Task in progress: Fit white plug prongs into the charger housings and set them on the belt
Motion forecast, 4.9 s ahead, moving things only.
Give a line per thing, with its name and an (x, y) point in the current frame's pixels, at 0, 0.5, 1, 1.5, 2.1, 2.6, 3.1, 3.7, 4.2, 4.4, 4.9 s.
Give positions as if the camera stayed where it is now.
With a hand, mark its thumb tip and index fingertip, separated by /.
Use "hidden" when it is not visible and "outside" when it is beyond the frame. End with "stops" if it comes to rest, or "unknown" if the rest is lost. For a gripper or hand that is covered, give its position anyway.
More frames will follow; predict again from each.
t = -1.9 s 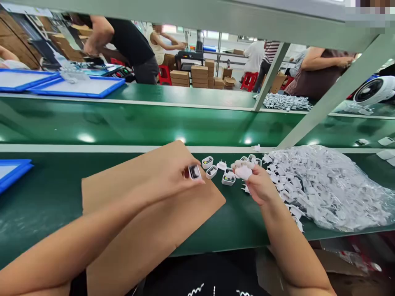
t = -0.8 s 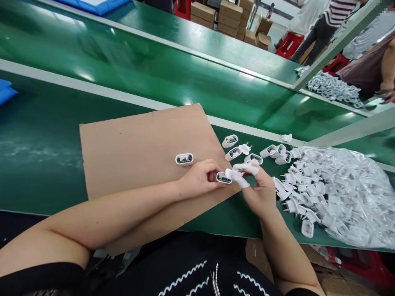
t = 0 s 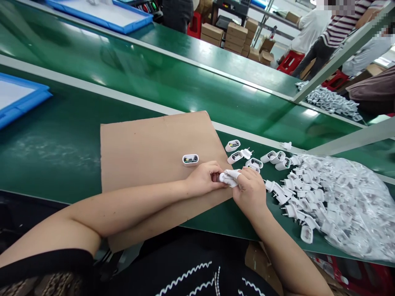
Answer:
white charger housing: (225, 178) (236, 224) (187, 97) (179, 87) (65, 51) stops
white charger housing: (190, 160) (190, 160) (190, 160) (190, 160) (215, 174) (210, 173) (212, 172) (209, 174) (205, 173) (201, 173) (210, 179)
white plug prong cap: (227, 177) (243, 227) (188, 91) (179, 79) (53, 38) stops
white plug prong cap: hidden hidden (291, 199) (331, 213) (237, 191) (210, 175) (214, 173) (209, 170) (197, 172) (200, 171) (211, 177)
left hand: (231, 185)/(222, 181) (233, 192)/(227, 186) (192, 104)/(188, 97) (189, 104)/(185, 87) (221, 183)/(219, 172) (213, 184)/(219, 167) (217, 192)/(221, 164) (214, 183)/(222, 165) (215, 181)/(219, 176) (215, 181)/(219, 177) (218, 182)/(219, 178)
right hand: (236, 179)/(228, 176) (240, 182)/(239, 172) (274, 192)/(270, 189) (279, 183)/(262, 179) (228, 173)/(227, 164) (220, 172)/(223, 167) (227, 171)/(227, 163) (227, 174)/(226, 167) (220, 173)/(212, 166) (217, 173)/(210, 168) (218, 176)/(214, 162)

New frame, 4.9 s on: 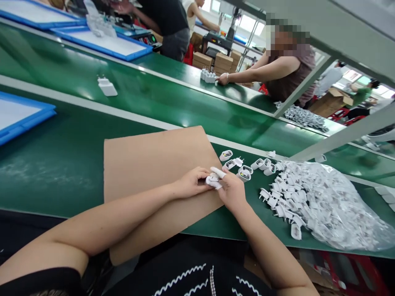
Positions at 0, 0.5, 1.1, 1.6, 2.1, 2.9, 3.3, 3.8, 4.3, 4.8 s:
white charger housing: (212, 181) (204, 122) (68, 79) stops
white charger housing: (226, 155) (226, 155) (228, 157) (219, 163) (210, 179) (204, 176) (205, 179) (216, 156) (204, 120) (161, 107)
white plug prong cap: (214, 178) (206, 118) (59, 70) stops
white plug prong cap: hidden (287, 208) (342, 230) (297, 219) (208, 175) (198, 169) (200, 176) (220, 153) (205, 116) (160, 101)
left hand: (215, 187)/(216, 184) (199, 126)/(198, 119) (228, 163)/(236, 152) (227, 172)/(218, 160) (215, 189)/(208, 181) (214, 187)/(205, 181) (215, 186)/(204, 181) (216, 160)/(212, 154) (204, 124)/(197, 112) (232, 174)/(232, 167)
right hand: (215, 182)/(211, 170) (271, 206)/(268, 199) (267, 198)/(265, 187) (250, 188)/(249, 179) (220, 178)/(215, 172) (219, 178)/(209, 176) (219, 180)/(213, 182) (264, 201)/(266, 195) (265, 189)/(264, 179) (243, 161)/(239, 157)

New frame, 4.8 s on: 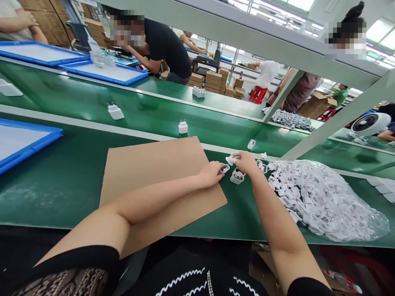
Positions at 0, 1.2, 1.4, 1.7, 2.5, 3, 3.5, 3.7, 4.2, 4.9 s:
white charger housing: (225, 169) (198, 176) (205, 180) (201, 138) (104, 108) stops
white charger housing: (251, 144) (251, 144) (251, 144) (251, 144) (251, 144) (221, 142) (207, 184) (204, 183) (199, 180) (197, 180)
white plug prong cap: (231, 159) (201, 173) (207, 177) (201, 135) (102, 103) stops
white plug prong cap: hidden hidden hidden hidden (258, 188) (253, 191) (227, 189) (219, 190) (209, 186) (198, 177)
brown cardboard sheet: (159, 192) (159, 192) (159, 192) (159, 192) (169, 192) (166, 192) (169, 187) stops
left hand: (225, 175)/(225, 170) (212, 186)/(209, 185) (213, 187)/(211, 185) (202, 145)/(201, 141) (210, 146)/(200, 131) (216, 147)/(219, 141) (210, 201)/(212, 175) (210, 194)/(205, 185) (205, 192)/(207, 185) (207, 190)/(205, 187)
right hand: (234, 163)/(231, 159) (217, 181)/(212, 182) (215, 183)/(209, 174) (261, 198)/(264, 194) (253, 188)/(252, 187) (249, 193)/(247, 188) (229, 189)/(228, 184) (222, 192)/(226, 190) (218, 190)/(213, 178) (207, 182)/(202, 176)

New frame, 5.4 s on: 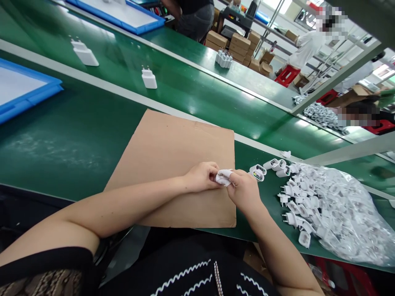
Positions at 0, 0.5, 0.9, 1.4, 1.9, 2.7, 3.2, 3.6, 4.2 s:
white charger housing: (221, 178) (230, 195) (235, 215) (253, 213) (253, 199) (204, 137) (165, 87) stops
white charger housing: (257, 174) (257, 174) (257, 174) (257, 174) (257, 174) (257, 174) (260, 181) (254, 183) (231, 183)
white plug prong cap: (224, 176) (233, 191) (238, 208) (249, 203) (250, 191) (207, 134) (164, 79) stops
white plug prong cap: hidden hidden hidden hidden hidden (352, 233) (322, 229) (318, 229) (253, 203)
left hand: (224, 187)/(219, 185) (223, 192)/(218, 188) (225, 192)/(221, 186) (226, 189)/(223, 181) (228, 184)/(226, 172) (229, 119)/(223, 104) (261, 190)/(253, 174) (247, 186)/(250, 176) (229, 189)/(233, 181)
right hand: (228, 180)/(220, 178) (230, 185)/(221, 184) (226, 185)/(223, 174) outside/(304, 275) unknown

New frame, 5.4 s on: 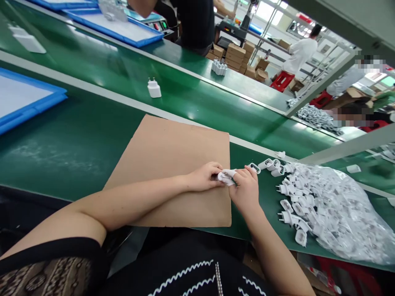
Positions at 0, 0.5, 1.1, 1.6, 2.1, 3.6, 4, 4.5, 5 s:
white charger housing: (223, 177) (223, 127) (113, 77) stops
white charger housing: (254, 169) (254, 169) (254, 169) (248, 175) (227, 178) (223, 176) (227, 176) (233, 183) (222, 154)
white plug prong cap: (226, 175) (225, 123) (107, 68) stops
white plug prong cap: hidden hidden (276, 199) (270, 201) (238, 181) (222, 175) (229, 175) (239, 184) (225, 151)
left hand: (227, 185)/(227, 182) (221, 133)/(219, 127) (239, 173)/(256, 158) (251, 180)/(248, 173) (228, 186)/(227, 176) (227, 184)/(229, 177) (228, 184)/(227, 178) (231, 188)/(227, 181) unknown
right hand: (231, 179)/(224, 174) (287, 203)/(286, 197) (276, 200)/(273, 197) (263, 199)/(263, 195) (239, 181)/(235, 174) (234, 178)/(227, 171) (235, 181)/(227, 173) (232, 181)/(233, 170) (256, 181)/(257, 177)

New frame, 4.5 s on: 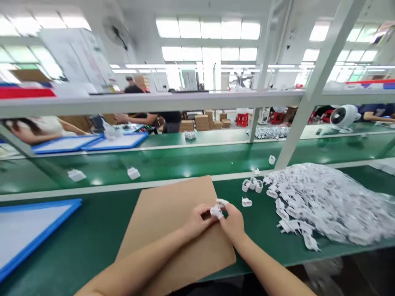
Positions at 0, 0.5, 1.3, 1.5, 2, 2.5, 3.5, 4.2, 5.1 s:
white charger housing: (215, 212) (200, 193) (182, 171) stops
white charger housing: (246, 185) (246, 185) (246, 185) (245, 185) (215, 214) (210, 213) (211, 201) (181, 172) (181, 172)
white charger housing: (272, 160) (272, 160) (272, 160) (272, 160) (272, 160) (272, 160) (272, 160) (272, 160) (215, 208)
white plug prong cap: (217, 210) (200, 189) (181, 167) stops
white plug prong cap: (247, 202) (244, 201) (248, 198) (252, 198) (231, 203) (205, 210) (211, 198) (180, 168) (180, 168)
white plug prong cap: hidden hidden hidden hidden hidden hidden hidden (258, 189) (236, 207)
right hand: (218, 212)/(216, 202) (243, 204)/(244, 200) (245, 197)/(246, 191) (249, 197)/(254, 190) (231, 203)/(234, 197) (214, 210)/(210, 208) (244, 198)/(245, 189) (258, 193)/(257, 188) (235, 206)/(235, 203)

